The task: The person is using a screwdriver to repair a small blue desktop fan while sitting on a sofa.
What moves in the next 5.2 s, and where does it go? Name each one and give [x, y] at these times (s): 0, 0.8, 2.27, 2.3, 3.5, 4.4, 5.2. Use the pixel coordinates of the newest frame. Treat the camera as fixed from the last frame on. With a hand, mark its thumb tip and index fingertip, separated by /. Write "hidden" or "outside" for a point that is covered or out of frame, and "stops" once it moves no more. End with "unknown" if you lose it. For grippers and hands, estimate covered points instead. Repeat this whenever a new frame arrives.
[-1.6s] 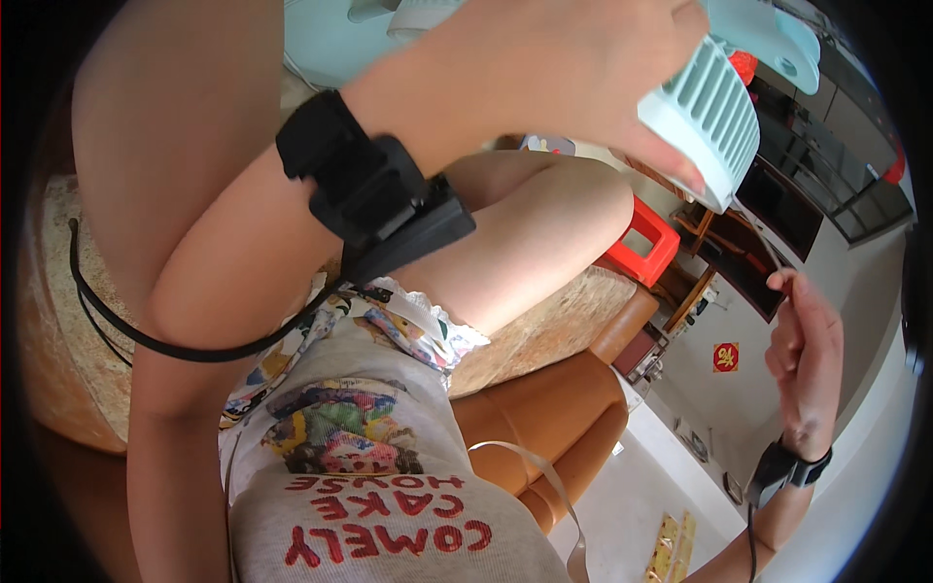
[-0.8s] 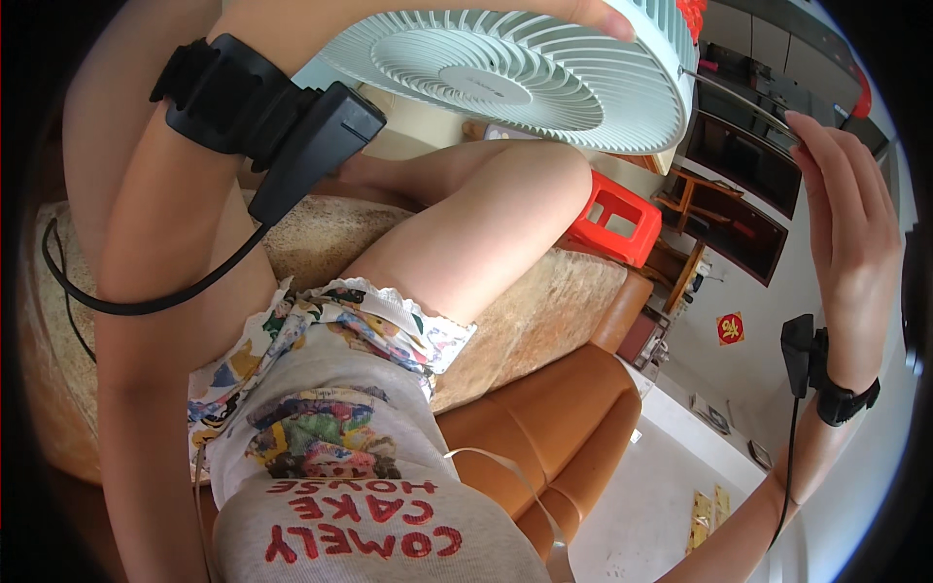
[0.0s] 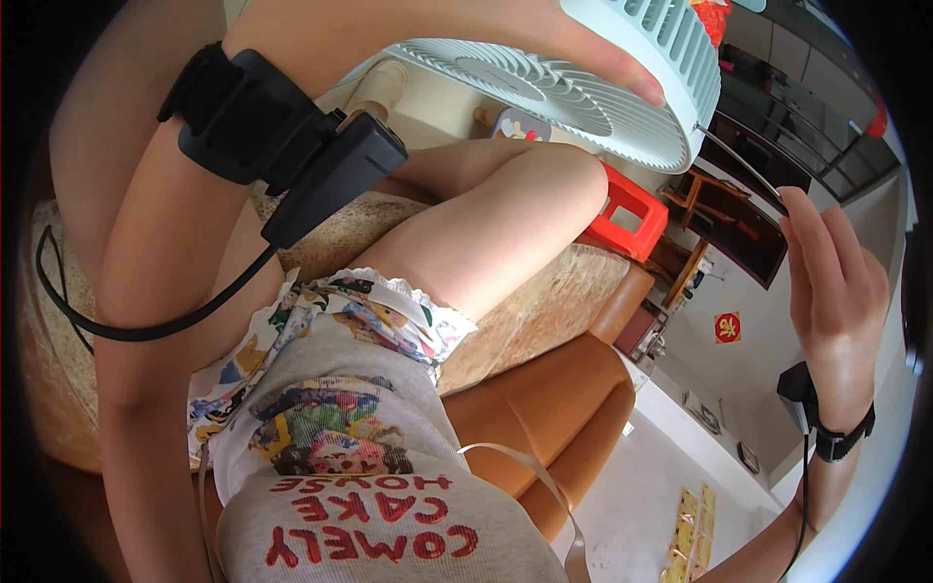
light blue desktop fan: [554, 80] [565, 87] [606, 22] [608, 19] [599, 16] [546, 8] [538, 17]
red-handled screwdriver: [774, 195] [757, 177] [707, 280] [710, 275] [755, 187] [527, 72] [594, 113]
left hand: [616, 82]/outside [616, 87]/outside outside outside [612, 76]/outside outside unknown
right hand: [797, 233]/[791, 196] [782, 186]/[758, 197] [700, 293]/[703, 274] [703, 290]/[706, 271] [759, 214]/[766, 188] [546, 85]/[532, 70] [591, 110]/[568, 80]

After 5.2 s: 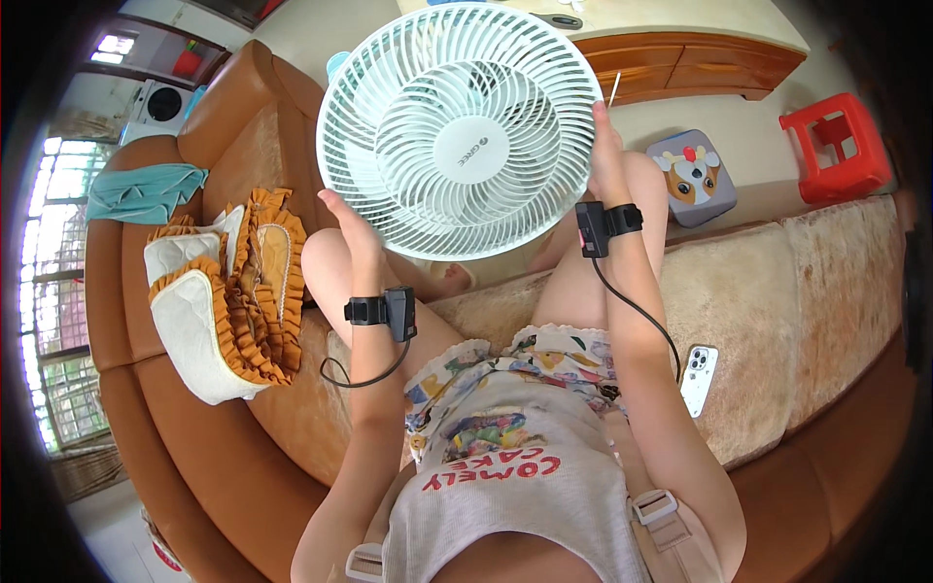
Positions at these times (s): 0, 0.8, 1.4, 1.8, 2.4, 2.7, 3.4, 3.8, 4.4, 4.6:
light blue desktop fan: [459, 131] [481, 128] [497, 130] [493, 133] [474, 141] [486, 134] [457, 142] stops
red-handled screwdriver: [611, 99] [629, 104] [666, 136] [670, 68] [445, 1] [398, 44] [371, 43] [380, 38] stops
left hand: [321, 191]/[341, 170] [399, 229]/[418, 206] [403, 224]/[430, 199] [401, 221]/[430, 196] [395, 216]/[429, 194] [400, 217]/[430, 189] [394, 221]/[413, 183] stops
right hand: [596, 104]/[573, 106] [621, 109]/[589, 110] [655, 127]/[638, 130] [673, 67]/[650, 85] [451, 2]/outside [402, 41]/[385, 31] [370, 33]/[354, 37] [375, 24]/[360, 30] stops

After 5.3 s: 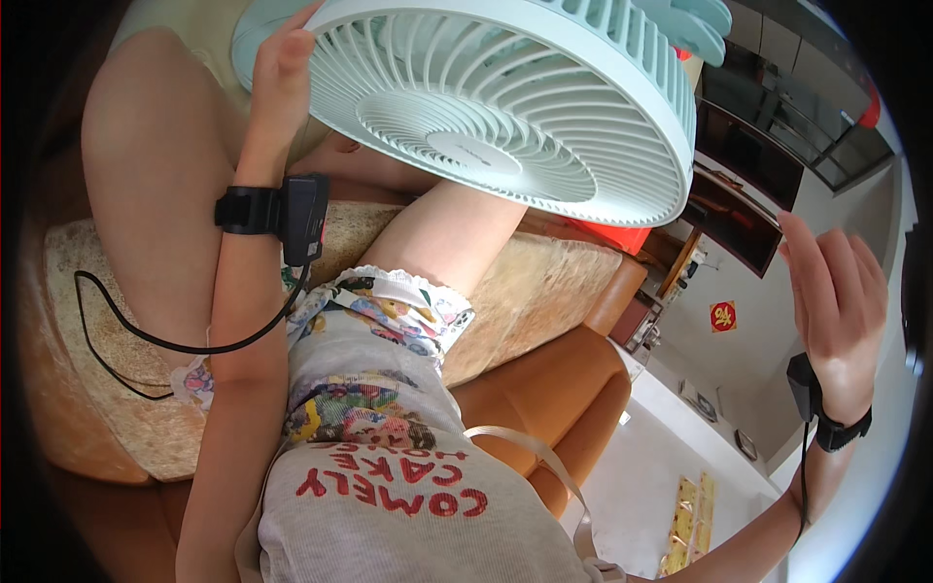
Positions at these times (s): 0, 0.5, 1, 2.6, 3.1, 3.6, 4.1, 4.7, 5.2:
red-handled screwdriver: [773, 220] [785, 240] [783, 246] [799, 222] [792, 265] [787, 295] [776, 292] [772, 288] [779, 231]
right hand: [807, 263]/[801, 229] [807, 267]/[807, 244] [800, 253]/[796, 259] [821, 239]/[827, 208] [804, 279]/[818, 257] [787, 309]/[800, 309] [788, 290]/[789, 344] [784, 278]/[783, 349] [792, 245]/[790, 237]

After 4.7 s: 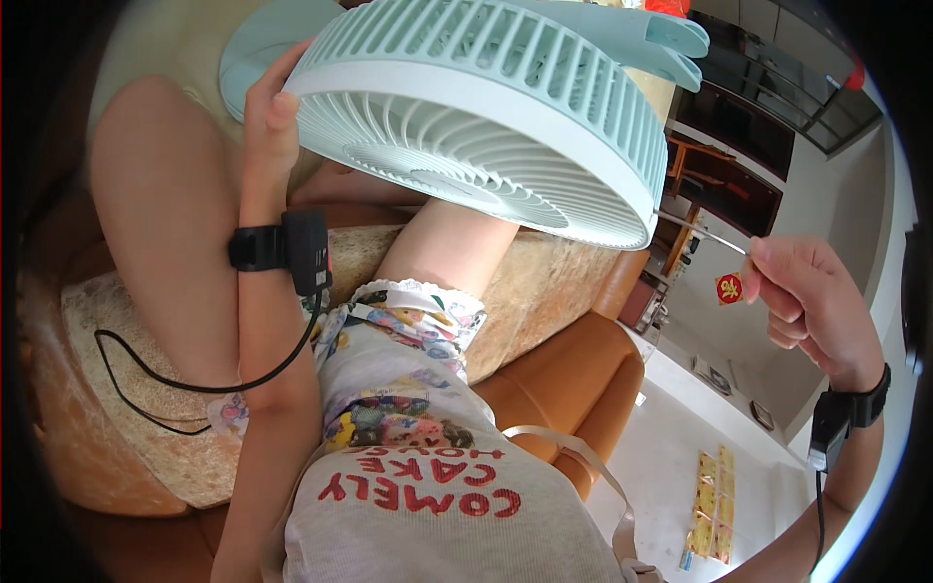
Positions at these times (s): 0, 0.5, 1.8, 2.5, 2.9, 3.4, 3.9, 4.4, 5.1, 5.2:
light blue desktop fan: [478, 111] [474, 103] [480, 106] [488, 111] [484, 98] [467, 88] [451, 81] [462, 85] [469, 91] [470, 91]
red-handled screwdriver: [745, 254] [745, 201] [756, 222] [752, 236] [787, 220] [671, 316] [774, 263] [751, 178] [754, 170] [755, 171]
left hand: [284, 101]/[320, 41] [261, 60]/[309, 44] [269, 72]/[307, 49] [296, 82]/[325, 44] [285, 63]/[321, 37] [253, 53]/[297, 47] [228, 62]/[278, 41] [247, 57]/[293, 42] [254, 61]/[299, 42] [256, 61]/[300, 42]
right hand: [756, 243]/[763, 307] [759, 212]/[757, 204] [770, 235]/[772, 228] [765, 228]/[754, 271] [794, 238]/[779, 230] [678, 318]/[675, 303] [795, 291]/[810, 259] [821, 236]/[824, 216] [832, 220]/[834, 196] [833, 221]/[834, 195]

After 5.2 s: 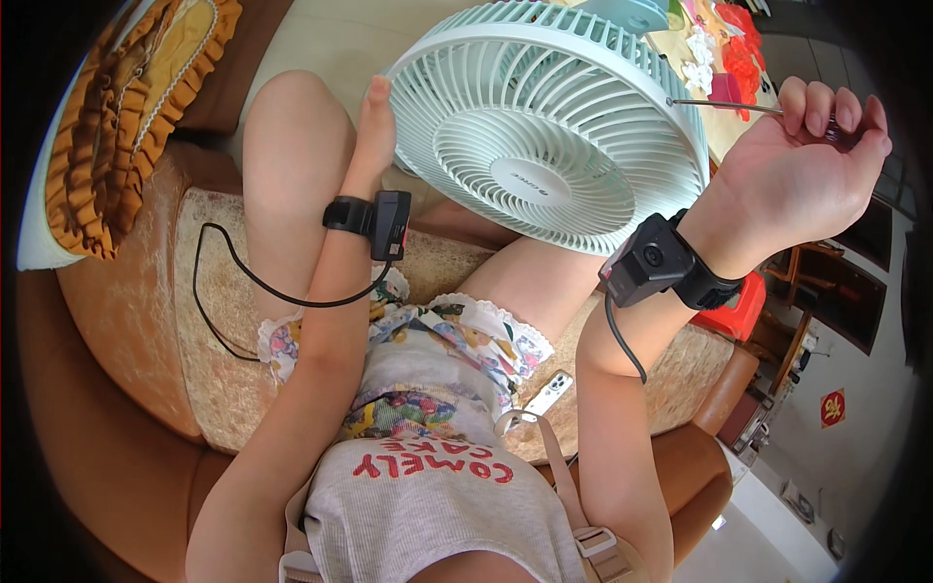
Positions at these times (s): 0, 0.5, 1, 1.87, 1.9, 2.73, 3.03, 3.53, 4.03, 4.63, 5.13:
red-handled screwdriver: [777, 112] [776, 105] [780, 82] [776, 108] [776, 109] [785, 113] [790, 95] [796, 141] [795, 147] [809, 128] [792, 142]

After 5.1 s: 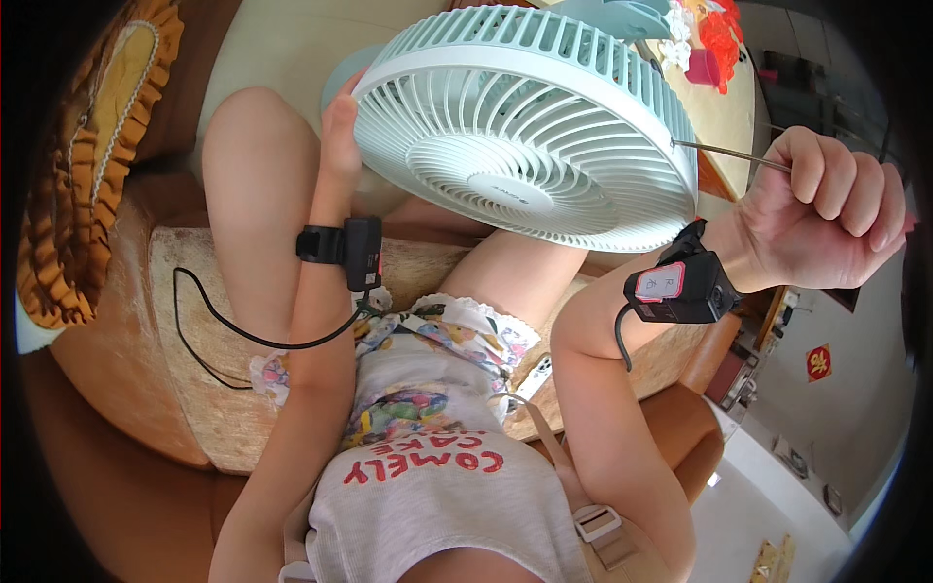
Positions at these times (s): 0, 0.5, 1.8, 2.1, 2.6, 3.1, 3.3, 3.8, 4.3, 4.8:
red-handled screwdriver: [783, 168] [774, 171] [754, 134] [740, 118] [766, 137] [776, 134] [785, 147] [769, 152] [772, 175] [777, 165]
right hand: [895, 211]/[871, 255] [857, 201]/[847, 223] unknown

